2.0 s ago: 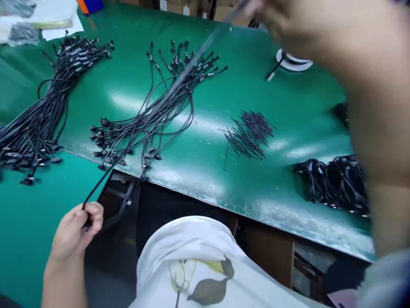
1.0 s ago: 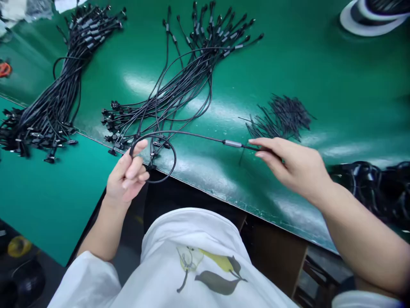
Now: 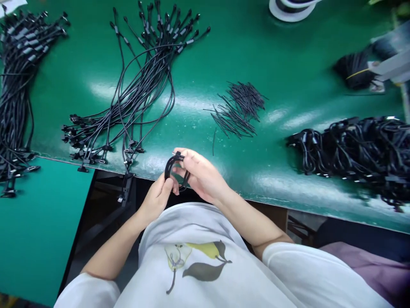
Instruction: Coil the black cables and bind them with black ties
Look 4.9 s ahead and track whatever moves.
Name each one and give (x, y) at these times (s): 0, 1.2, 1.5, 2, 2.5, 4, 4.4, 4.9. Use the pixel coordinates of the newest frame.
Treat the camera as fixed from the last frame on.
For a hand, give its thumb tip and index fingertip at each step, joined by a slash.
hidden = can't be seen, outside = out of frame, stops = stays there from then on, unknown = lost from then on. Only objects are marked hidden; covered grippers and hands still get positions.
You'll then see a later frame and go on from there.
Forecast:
black cable: (174, 168) (186, 184) (195, 174) (209, 163) (195, 150) (198, 164) (192, 154) (188, 164)
black twist tie: hidden hidden hidden hidden (258, 97) hidden (191, 156) (188, 164)
left hand: (173, 178)/(176, 189) (187, 182)/(196, 189) (196, 172)/(201, 185) (208, 174)/(206, 181) (203, 156)/(200, 167) (206, 166)/(201, 170) (193, 156)/(194, 156) (186, 164)/(196, 162)
right hand: (182, 155)/(179, 160) (180, 146)/(177, 153) (190, 136)/(189, 144) (220, 134)/(204, 150) (252, 105)/(249, 104) (203, 172)/(199, 168) (195, 161)/(200, 165) (193, 159)/(196, 168)

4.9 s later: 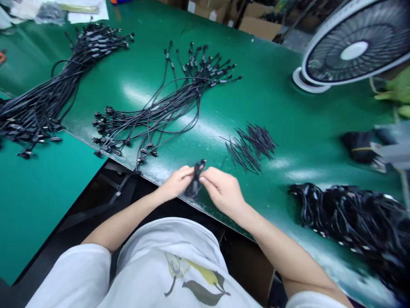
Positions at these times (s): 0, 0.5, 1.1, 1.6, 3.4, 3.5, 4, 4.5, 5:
black cable: (197, 178) (197, 173) (189, 158) (196, 157) outside (359, 199) hidden hidden hidden
black cable: hidden hidden hidden hidden hidden hidden (178, 123) (166, 85) (183, 157)
left hand: (195, 178)/(204, 179) (196, 189)/(196, 172) (193, 179)/(196, 161) (202, 176)/(200, 155) (162, 160)/(163, 153) (160, 158)/(161, 152) (157, 161)/(160, 156) (86, 132)/(96, 139) (166, 173)/(173, 176)
right hand: (203, 176)/(202, 184) (202, 174)/(200, 176) (191, 173)/(196, 155) (196, 168)/(203, 149) (390, 211)/(398, 205) (344, 194)/(345, 185) (195, 104)/(191, 109) (244, 84)/(235, 93) (194, 150)/(200, 148)

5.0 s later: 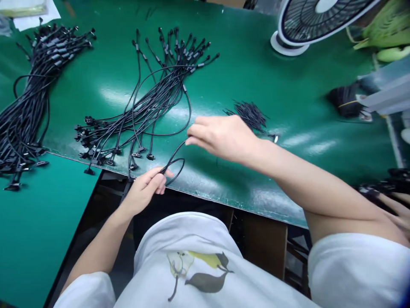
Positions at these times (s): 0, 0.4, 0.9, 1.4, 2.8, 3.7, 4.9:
black cable: (177, 152) (155, 142) (190, 165) (193, 163) (212, 178) (210, 161) (219, 162)
left hand: (164, 173)/(172, 174) (121, 153)/(129, 148) (189, 175)/(192, 174) (189, 177)/(191, 188) (215, 183)/(212, 189) (217, 167)/(212, 175) (222, 168)/(219, 167)
right hand: (187, 143)/(193, 139) (228, 146)/(221, 141) (197, 173)/(199, 170) (209, 152)/(201, 159) (215, 145)/(212, 159) (269, 130)/(268, 130) (276, 136)/(274, 132)

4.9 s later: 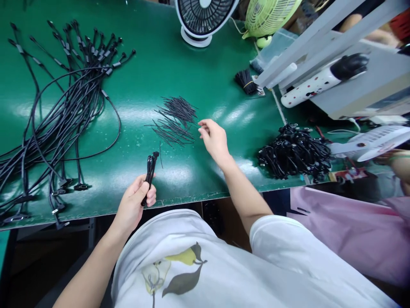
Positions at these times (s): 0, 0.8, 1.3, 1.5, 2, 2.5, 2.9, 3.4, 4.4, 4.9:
black cable: (150, 174) (147, 173) (147, 191) (147, 183) (132, 174) (119, 183) (116, 200) (136, 196) (140, 169) (133, 168)
black twist tie: (197, 124) hidden hidden hidden (141, 170) (141, 176) (142, 182) (143, 190) hidden hidden
left hand: (151, 181)/(154, 177) (149, 180)/(153, 169) (154, 182)/(161, 173) (150, 178)/(158, 170) (135, 173)/(139, 166) (132, 183)/(144, 189) (116, 178)/(138, 178) (132, 194)/(144, 192) (147, 171)/(146, 169) (143, 162)/(142, 168)
right hand: (199, 129)/(197, 126) (149, 190)/(146, 185) (155, 185)/(156, 182) (154, 175)/(155, 179) (140, 166)/(145, 169) (139, 178)/(139, 179) (138, 194)/(145, 193) (138, 180)/(147, 185) (148, 175)/(150, 175) (148, 180)/(143, 169)

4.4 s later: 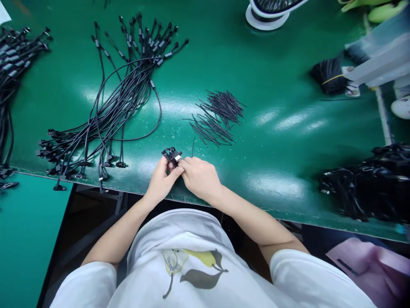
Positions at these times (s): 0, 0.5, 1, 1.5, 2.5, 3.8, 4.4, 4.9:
black cable: (174, 159) (168, 158) (286, 153) (306, 163) (298, 166) stops
black cable: hidden hidden hidden (125, 112) (132, 149) (147, 171) (160, 184) (152, 195)
left hand: (179, 163)/(178, 160) (178, 153)/(175, 159) unknown
right hand: (179, 167)/(179, 168) (178, 172)/(175, 160) (294, 164)/(290, 162) (295, 165)/(306, 160) (158, 181)/(169, 179) (154, 154)/(158, 166) (146, 170)/(157, 168) (138, 170)/(144, 171)

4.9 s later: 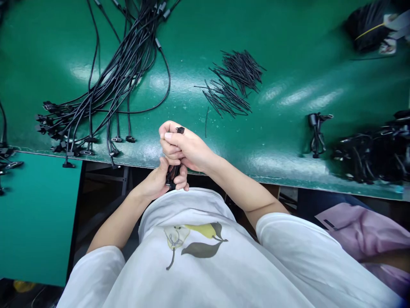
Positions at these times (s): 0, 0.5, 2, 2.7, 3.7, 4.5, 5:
black cable: (175, 163) (178, 154) (177, 163) (178, 140) (201, 138) (189, 156) (177, 128)
black twist tie: hidden hidden hidden (252, 85) (211, 130) (192, 129) (178, 128)
left hand: (163, 154)/(184, 177) (180, 149)/(183, 161) (180, 153)/(181, 166) (181, 143)/(181, 153) (203, 138)/(202, 133) (197, 150)/(192, 155) (176, 128)/(181, 126)
right hand: (160, 135)/(165, 137) (168, 118)/(167, 130) (180, 156)/(185, 155) (256, 91)/(248, 92) (216, 134)/(213, 130) (197, 153)/(197, 150) (182, 123)/(187, 134)

